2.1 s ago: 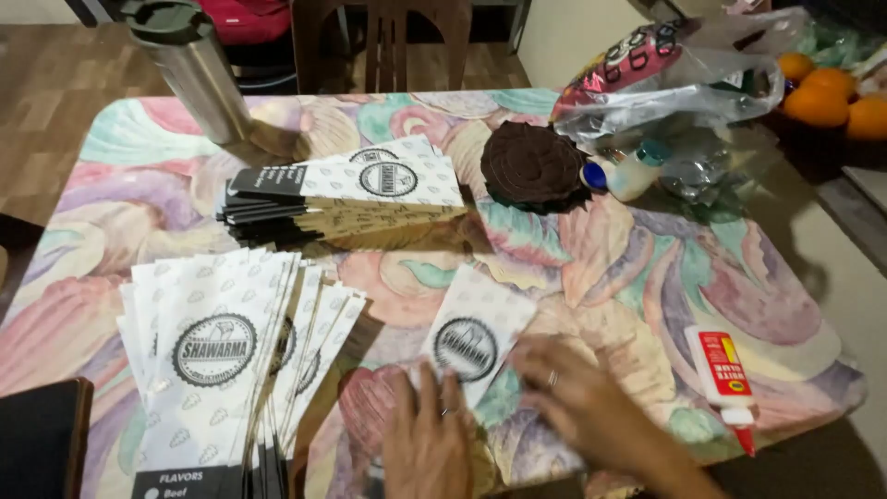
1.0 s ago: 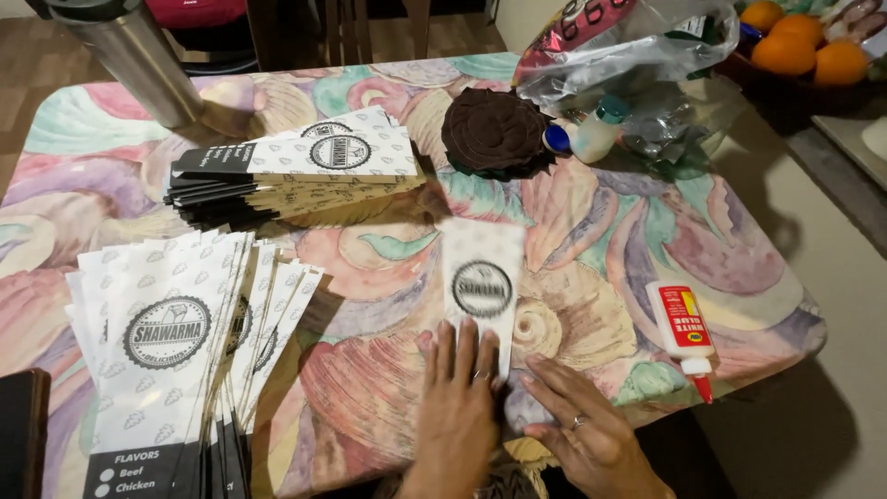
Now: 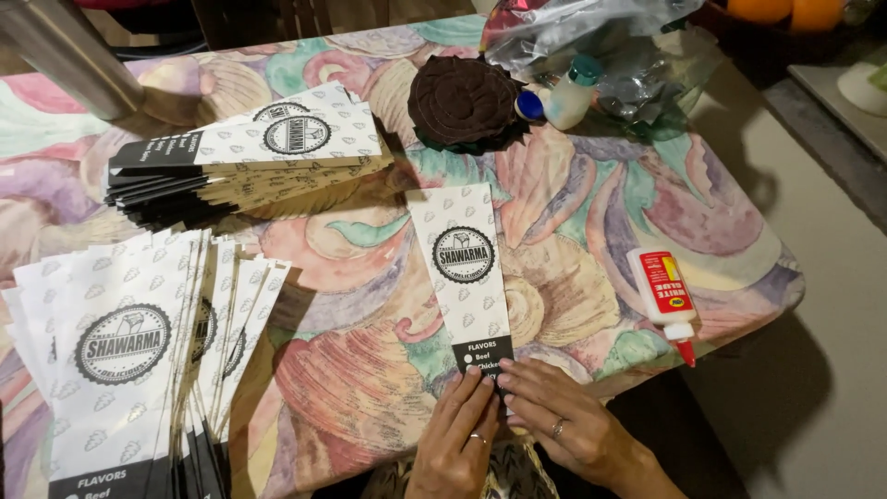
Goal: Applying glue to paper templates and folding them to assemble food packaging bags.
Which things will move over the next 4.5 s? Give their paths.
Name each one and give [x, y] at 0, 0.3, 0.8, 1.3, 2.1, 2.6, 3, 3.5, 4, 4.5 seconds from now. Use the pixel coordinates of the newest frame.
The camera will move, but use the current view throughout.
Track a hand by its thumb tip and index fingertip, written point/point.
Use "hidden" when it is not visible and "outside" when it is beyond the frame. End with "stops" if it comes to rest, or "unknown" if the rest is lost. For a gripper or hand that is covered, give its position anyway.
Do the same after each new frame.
shawarma paper bag: [467, 288] [467, 288] [469, 289] [465, 289] [560, 256] stops
shawarma paper bag: hidden hidden hidden hidden [415, 297] [418, 299] [425, 296] [426, 297] [426, 296] [434, 295]
left hand: [505, 417]/[499, 399] [502, 420]/[489, 408] [491, 402]/[489, 392] [415, 440]/[410, 399] [415, 404]/[438, 326] [466, 434]/[453, 417] [459, 414]/[451, 413] [453, 413]/[449, 414] [449, 411]/[443, 421] [452, 409]/[446, 400]
right hand: [509, 421]/[503, 402] [511, 420]/[508, 405] [508, 402]/[509, 399] [489, 413]/[476, 387] [531, 376]/[517, 358] [469, 427]/[461, 405] [469, 416]/[471, 408] [469, 416]/[471, 409] [468, 408]/[476, 409] [467, 403]/[475, 399]

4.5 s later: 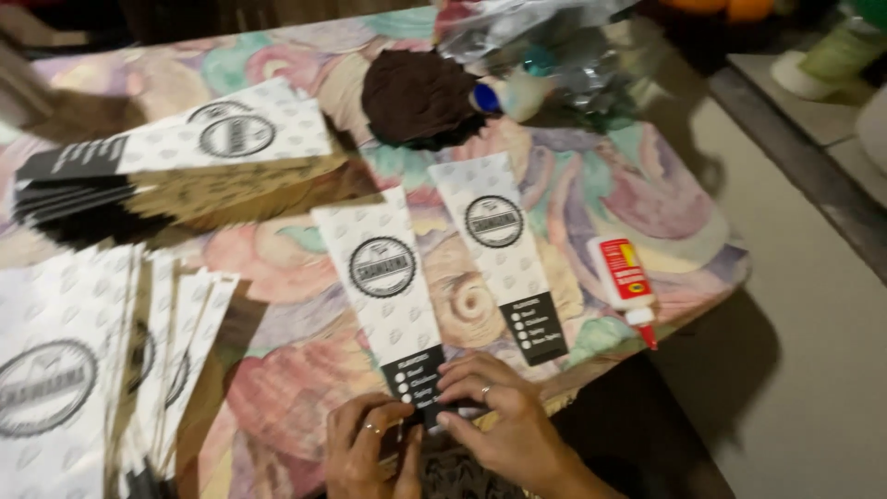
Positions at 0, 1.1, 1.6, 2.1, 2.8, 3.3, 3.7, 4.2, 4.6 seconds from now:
shawarma paper bag: [392, 301] [495, 266] stops
shawarma paper bag: hidden hidden hidden hidden [399, 319] [360, 310] [379, 306] stops
left hand: [418, 419]/[411, 410] [536, 376]/[527, 334] [523, 392]/[526, 354] unknown
right hand: [432, 411]/[440, 406] [586, 348]/[572, 319] [590, 350]/[578, 321] [617, 343]/[610, 328] outside/[392, 446] [434, 448]/[424, 417] [445, 438]/[436, 423] [434, 418]/[435, 412] [495, 385]/[475, 373]

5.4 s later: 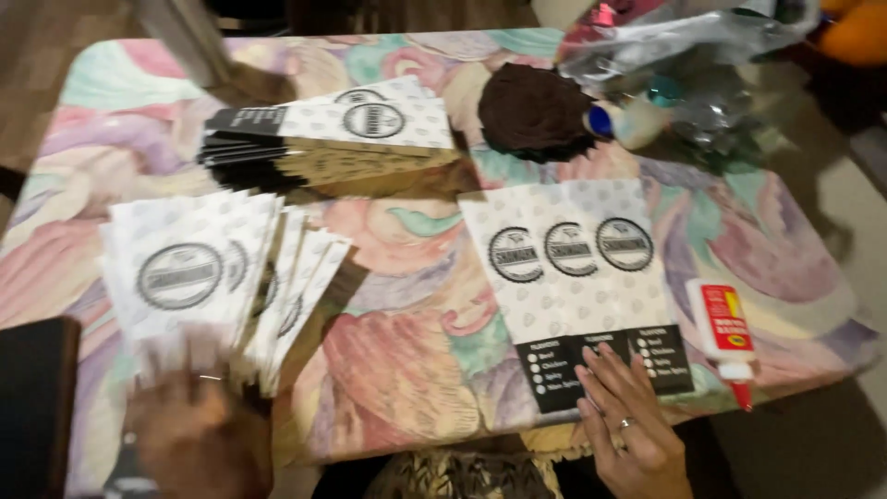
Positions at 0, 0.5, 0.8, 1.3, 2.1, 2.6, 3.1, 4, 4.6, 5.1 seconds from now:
shawarma paper bag: hidden [430, 296] [427, 297] [426, 302] [425, 301] [425, 300] [425, 302] [476, 296] stops
left hand: [269, 410]/[247, 339] [429, 394]/[420, 327] [443, 390]/[425, 364] [450, 442]/[443, 420] [434, 426]/[436, 423] [430, 418]/[430, 426] [431, 422]/[428, 395] [420, 421]/[422, 368] [430, 416]/[451, 349] [443, 451]/[432, 429]
right hand: [582, 405]/[582, 371] [523, 417]/[518, 388] [458, 445]/[456, 402] [461, 441]/[456, 417] [457, 424]/[463, 418] [457, 419]/[464, 419] [463, 420]/[462, 412] [549, 416]/[549, 383] [507, 431]/[496, 400] [453, 451]/[452, 426]

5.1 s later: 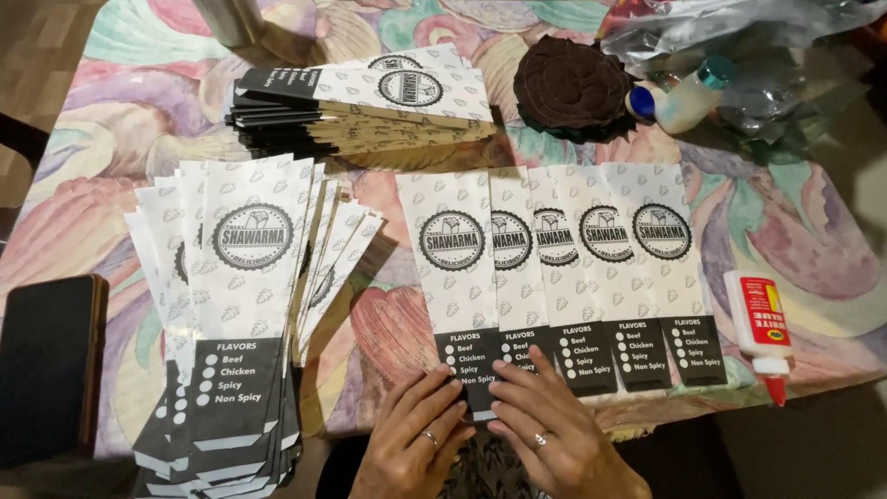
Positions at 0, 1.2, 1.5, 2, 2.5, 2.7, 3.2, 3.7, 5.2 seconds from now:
left hand: [477, 430]/[466, 407] [357, 373]/[319, 336] [291, 342]/[240, 304] [297, 332]/[287, 338] [214, 340]/[200, 337] [232, 342]/[221, 334] [214, 358]/[215, 341] [110, 498]/[21, 386] [402, 442]/[395, 428]
right hand: [487, 430]/[489, 405] [493, 407]/[482, 390] [495, 410]/[483, 393] [492, 410]/[481, 393] [492, 412]/[481, 392] [489, 415]/[480, 393] [318, 358]/[278, 342] [283, 336]/[254, 320] [419, 447]/[417, 421]

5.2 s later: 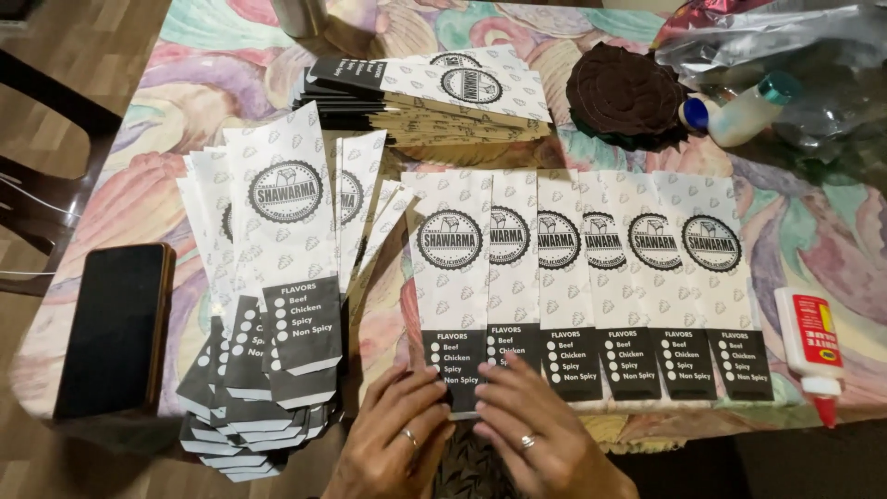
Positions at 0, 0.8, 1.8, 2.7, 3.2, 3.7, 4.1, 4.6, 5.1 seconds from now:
shawarma paper bag: [292, 233] [292, 233] [259, 222] [391, 249] [396, 251] [387, 256] [387, 257] [278, 196] [351, 227]
shawarma paper bag: hidden hidden hidden hidden hidden hidden hidden [352, 258] [392, 244]
left hand: [456, 421]/[449, 407] [448, 404]/[441, 395] [315, 315]/[334, 273] [403, 366]/[425, 305] [385, 354]/[382, 312] [370, 341]/[369, 302] [371, 302]/[359, 298] [265, 315]/[260, 266] [330, 307]/[325, 278]
right hand: [470, 429]/[472, 403] [464, 405]/[465, 397] [467, 402]/[466, 391] [471, 402]/[468, 391] [427, 414]/[416, 390] [397, 398]/[386, 371] [401, 379]/[396, 361] [363, 413]/[358, 368] [396, 294]/[386, 276]

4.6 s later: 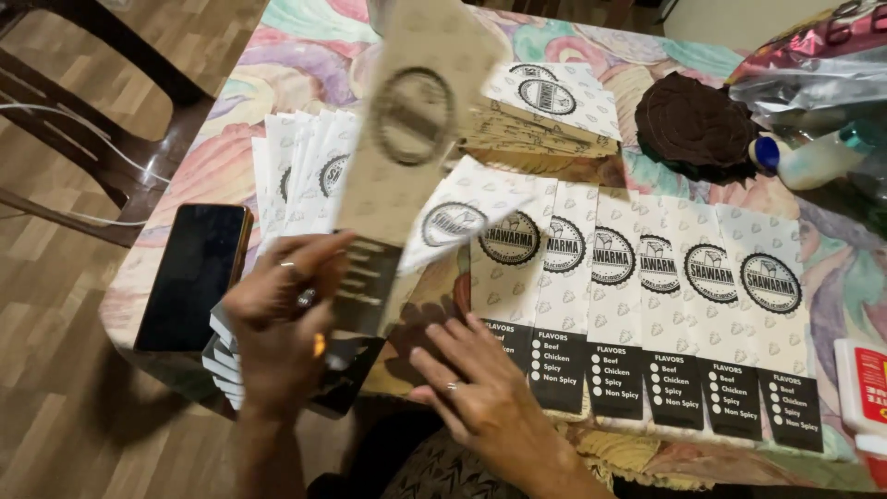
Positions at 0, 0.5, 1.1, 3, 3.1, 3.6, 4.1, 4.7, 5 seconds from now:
shawarma paper bag: [394, 173] [444, 213] [320, 206] [429, 179] hidden hidden hidden hidden hidden
shawarma paper bag: [432, 243] [464, 237] [445, 250] hidden [481, 254] stops
white glue bottle with red label: [863, 388] [863, 388] [863, 388] [863, 388] [863, 388] [848, 407] outside [855, 478] outside
left hand: [345, 284]/[352, 237] [400, 287]/[402, 259] [306, 281]/[290, 250] unknown
right hand: [412, 393]/[414, 350] [457, 286]/[447, 268] [462, 283]/[455, 267] [565, 356]/[569, 347] [760, 387]/[786, 354] outside outside outside outside

